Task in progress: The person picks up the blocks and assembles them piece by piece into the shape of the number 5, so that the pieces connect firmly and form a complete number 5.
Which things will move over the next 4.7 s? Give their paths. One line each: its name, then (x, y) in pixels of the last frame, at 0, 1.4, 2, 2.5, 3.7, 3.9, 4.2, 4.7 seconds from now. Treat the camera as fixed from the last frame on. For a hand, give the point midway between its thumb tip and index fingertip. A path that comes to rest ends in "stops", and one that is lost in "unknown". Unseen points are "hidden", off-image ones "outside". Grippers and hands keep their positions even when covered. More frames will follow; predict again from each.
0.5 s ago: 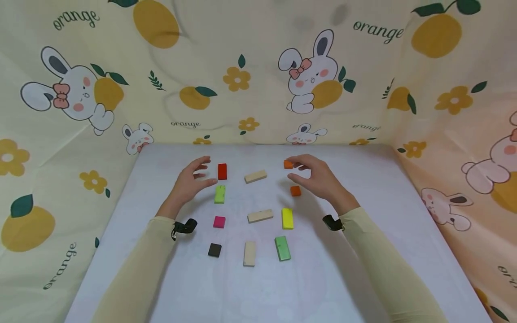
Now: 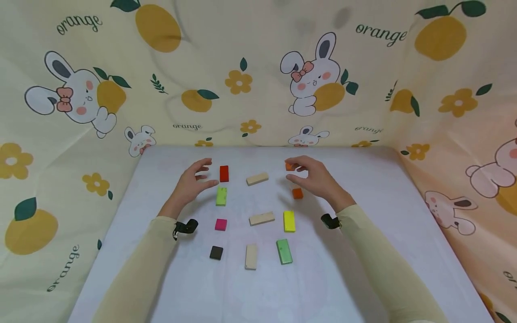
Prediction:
left hand: (220, 170) (223, 169) (226, 169) (229, 170) (230, 173) (230, 174) (231, 174) (237, 171)
right hand: (291, 169) (283, 168) (277, 167) (273, 170) (265, 177) (265, 177) (266, 178) (270, 172)

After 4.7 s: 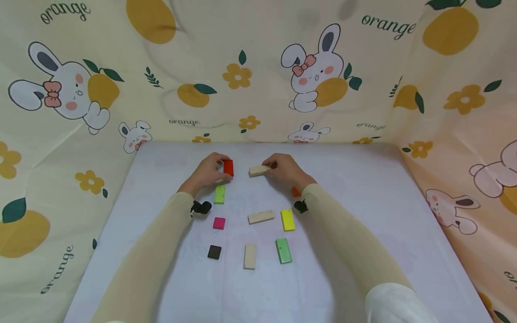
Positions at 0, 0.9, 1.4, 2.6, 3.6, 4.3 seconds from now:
red rectangular block: (229, 168) (243, 165) (246, 165) (247, 165) (246, 165) hidden
left hand: (236, 168) (250, 166) (254, 166) (254, 165) (257, 162) (264, 169)
right hand: (269, 169) (271, 162) (272, 161) (270, 162) (271, 160) (290, 149)

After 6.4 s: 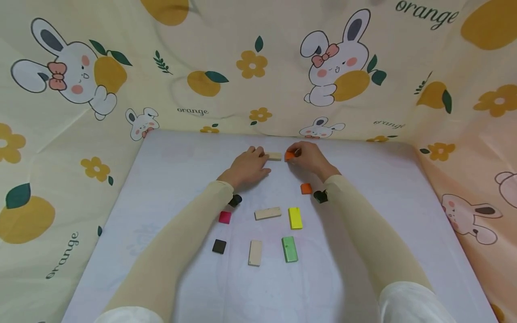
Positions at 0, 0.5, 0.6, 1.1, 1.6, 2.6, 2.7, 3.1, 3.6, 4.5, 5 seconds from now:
left hand: (273, 164) (274, 164) (274, 165) (274, 164) (274, 164) (260, 142) (254, 145) (235, 172) (233, 181) (234, 187) (236, 188)
right hand: (293, 156) (289, 158) (289, 158) (288, 157) (288, 158) (294, 148) (292, 148) (274, 154) (268, 160) stops

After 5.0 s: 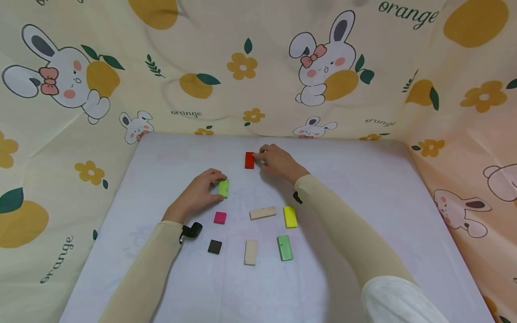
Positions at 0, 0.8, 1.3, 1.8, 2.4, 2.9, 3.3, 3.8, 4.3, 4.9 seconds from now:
lime green rectangular block: (223, 188) (237, 180) (245, 176) (247, 175) stops
left hand: (231, 188) (246, 180) (253, 176) (256, 175) (256, 176) (255, 175) (254, 180) stops
right hand: (263, 161) (262, 162) (262, 161) (262, 161) (262, 161) (262, 161) (263, 162) (262, 161) (265, 162) (271, 182)

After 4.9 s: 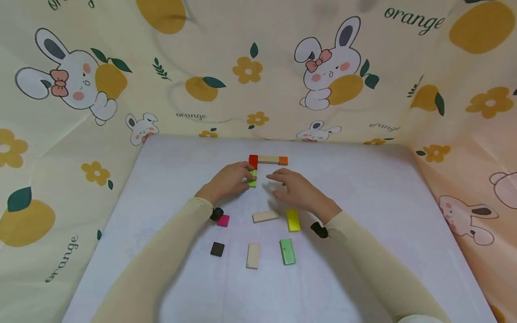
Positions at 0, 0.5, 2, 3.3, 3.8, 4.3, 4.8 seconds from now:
plain wooden rectangular block: (266, 215) (262, 217) (269, 187) (264, 183) stops
right hand: (275, 185) (268, 214) (276, 189) (270, 183) stops

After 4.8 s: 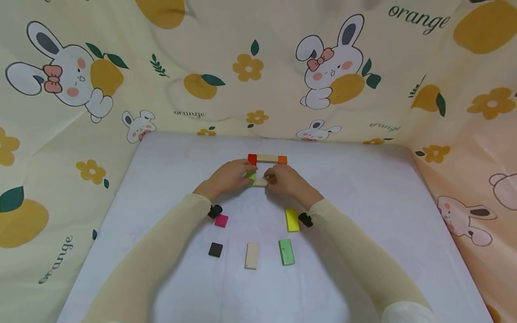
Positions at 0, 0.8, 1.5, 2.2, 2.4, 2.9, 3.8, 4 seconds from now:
small orange square block: hidden (303, 191) (303, 191) (303, 192) (303, 191) (303, 191) (290, 184) (288, 184)
left hand: (259, 176) (265, 187) (271, 194) stops
right hand: (271, 181) (300, 165) (316, 172) (308, 191) (306, 191) (305, 192) (294, 185) (291, 185)

